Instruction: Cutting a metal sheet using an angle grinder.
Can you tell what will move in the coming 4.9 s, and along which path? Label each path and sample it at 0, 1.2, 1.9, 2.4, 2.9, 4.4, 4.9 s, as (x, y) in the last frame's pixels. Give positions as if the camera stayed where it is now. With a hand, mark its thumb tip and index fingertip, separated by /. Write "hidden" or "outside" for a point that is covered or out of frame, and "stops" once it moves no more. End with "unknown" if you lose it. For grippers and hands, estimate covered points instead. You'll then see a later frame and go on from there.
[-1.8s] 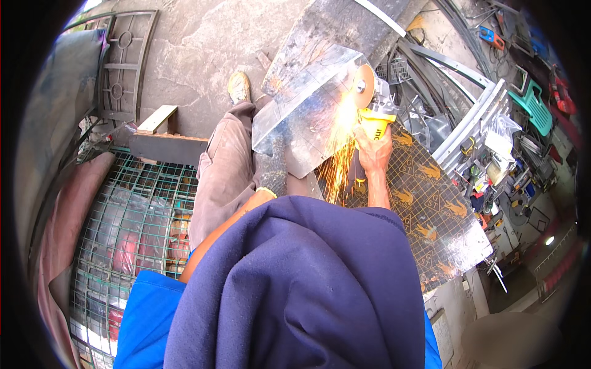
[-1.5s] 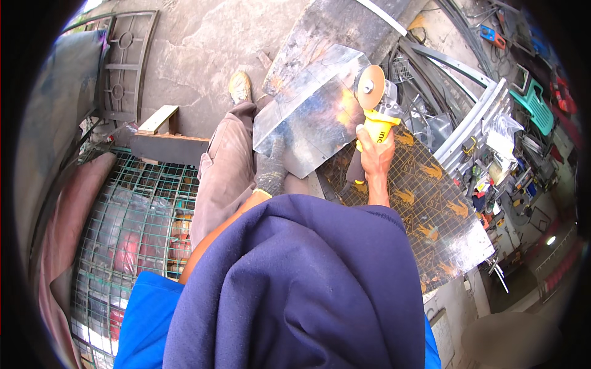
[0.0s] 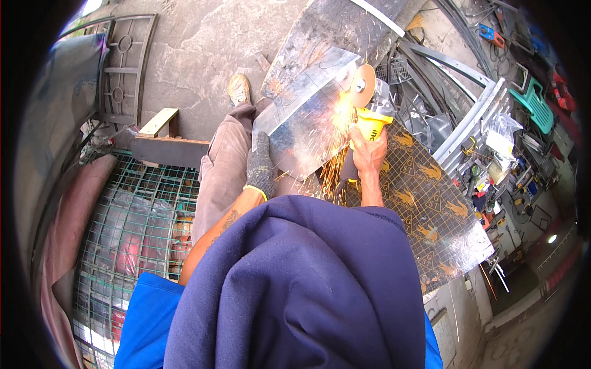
yellow angle grinder: (371, 122) (391, 168) (377, 175) (379, 175) (380, 177) (374, 180) (373, 175)
folded galvanized metal sheet: (307, 114) (337, 124) (325, 113) (311, 110) (307, 106) (319, 111) (319, 111)
semicircular metal offcut: hidden (367, 93) (334, 74) (315, 70) (293, 67) outside (228, 19)
left hand: (260, 135)/(273, 136) (352, 94)/(378, 67) (352, 90)/(345, 70) (359, 76)/(328, 63) (334, 77)/(311, 63) outside (242, 19)/(238, 22)
right hand: (352, 129)/(367, 124) (380, 162)/(382, 162) (368, 171)/(370, 168) (369, 171)/(372, 168) (370, 171)/(374, 168) (363, 176)/(369, 172) (361, 174)/(367, 169)

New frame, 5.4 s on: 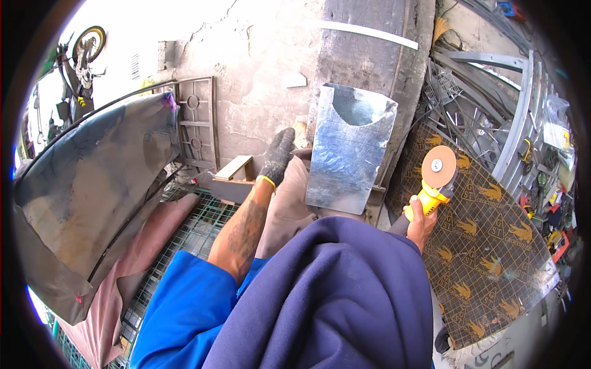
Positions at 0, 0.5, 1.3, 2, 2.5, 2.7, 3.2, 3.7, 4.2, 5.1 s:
yellow angle grinder: (429, 196) (406, 148) (386, 131) (383, 132) (385, 136) (384, 137) (386, 136) (382, 132) (384, 129) (388, 132)
folded galvanized metal sheet: (348, 149) (346, 146) (338, 149) stops
left hand: (292, 130)/(289, 128) (327, 136)/(319, 129) (333, 135)/(325, 129) stops
right hand: (414, 198)/(425, 191) (388, 157)/(400, 147) (367, 142)/(383, 137) (366, 143)/(383, 138) (369, 148)/(381, 138) (367, 148)/(379, 138) (368, 147)/(380, 140) (365, 143)/(380, 136) (366, 142)/(383, 137) (372, 143)/(387, 135)

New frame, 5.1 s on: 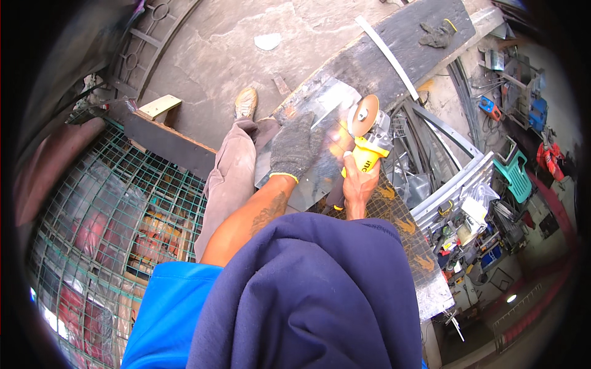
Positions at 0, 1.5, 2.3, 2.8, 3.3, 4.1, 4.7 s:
yellow angle grinder: (367, 152) (394, 132) (401, 121) (382, 144) (382, 148) (404, 175) (394, 204)
folded galvanized metal sheet: (317, 142) (320, 142) (319, 142) (319, 144) (320, 144) (320, 145) (316, 114)
left hand: (320, 130)/(310, 116) (321, 130)/(312, 117) (323, 130)/(313, 118) (322, 131)/(312, 117) (323, 130)/(312, 116) (275, 149)/(273, 146) (260, 73)/(263, 79)
right hand: (349, 154)/(362, 153) (378, 142)/(393, 137) (387, 134)/(401, 123) (363, 151)/(375, 149) (366, 155)/(377, 153) (388, 175)/(392, 173) (381, 202)/(385, 200)

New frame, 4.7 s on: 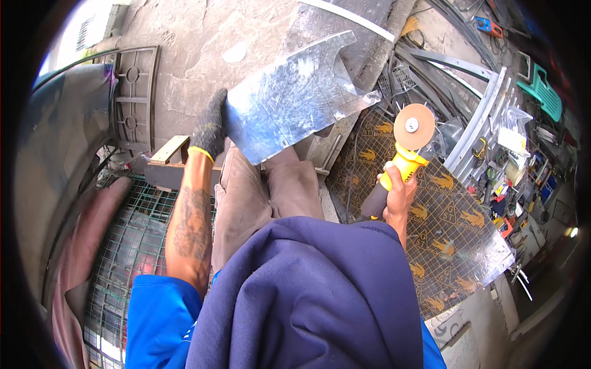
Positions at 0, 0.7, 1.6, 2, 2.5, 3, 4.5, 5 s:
yellow angle grinder: (406, 161) (371, 200) (347, 181) (340, 182) (339, 184) (337, 183) (345, 179) (366, 165)
folded galvanized metal sheet: (291, 101) (302, 78) (308, 91) (310, 89) (312, 87) hidden (308, 85) (308, 88)
left hand: (218, 92)/(228, 94) (284, 30)/outside (285, 99)/(288, 53) unknown
right hand: (389, 163)/(396, 159) (356, 204)/(370, 195) (331, 187)/(346, 181) (323, 187)/(337, 182) (322, 187)/(336, 183) (320, 186)/(334, 182) (329, 185)/(346, 180) (351, 177)/(366, 165)

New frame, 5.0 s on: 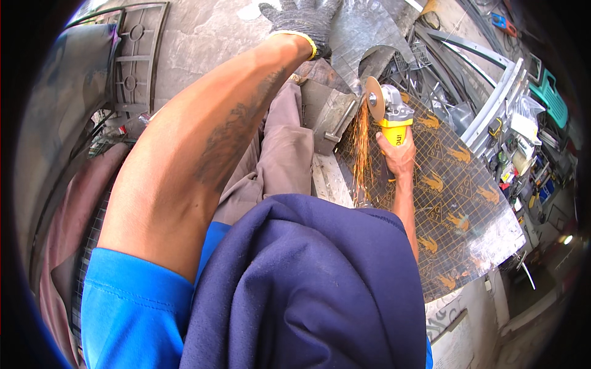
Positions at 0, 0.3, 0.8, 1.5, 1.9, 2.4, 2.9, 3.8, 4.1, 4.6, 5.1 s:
yellow angle grinder: (394, 125) (401, 114) (388, 126) (373, 152) (393, 123) (388, 107) (387, 105) (382, 103) (380, 102) (383, 102) (396, 102)
folded galvanized metal sheet: (349, 32) (349, 33) (347, 29) (351, 29) (348, 23) (338, 21) stops
right hand: (379, 134)/(393, 126) (389, 125)/(403, 114) (373, 135)/(387, 130) (354, 154)/(369, 153) (373, 127)/(383, 126) (368, 108)/(378, 106) (367, 106)/(378, 104) (362, 105)/(373, 105) (362, 107)/(372, 106) (365, 111)/(379, 112) (381, 113)/(400, 110)

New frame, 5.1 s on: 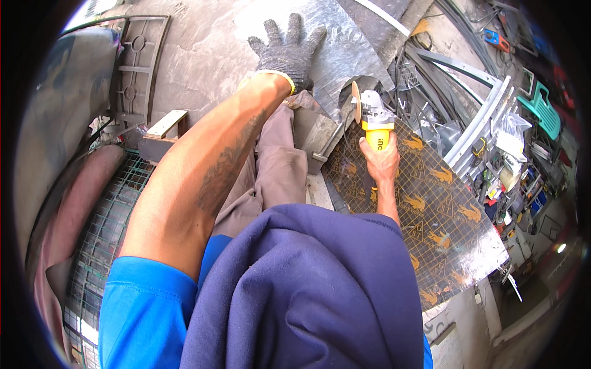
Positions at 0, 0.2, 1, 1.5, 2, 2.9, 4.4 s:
yellow angle grinder: (377, 127) (373, 124) (373, 131) (385, 135) (371, 129) (357, 137) (340, 119)
right hand: (361, 139)/(380, 135) (358, 136)/(376, 134) (363, 144)/(380, 136) (381, 152)/(395, 136) (354, 139)/(369, 141) (338, 140)/(353, 138) (318, 117)/(337, 126)

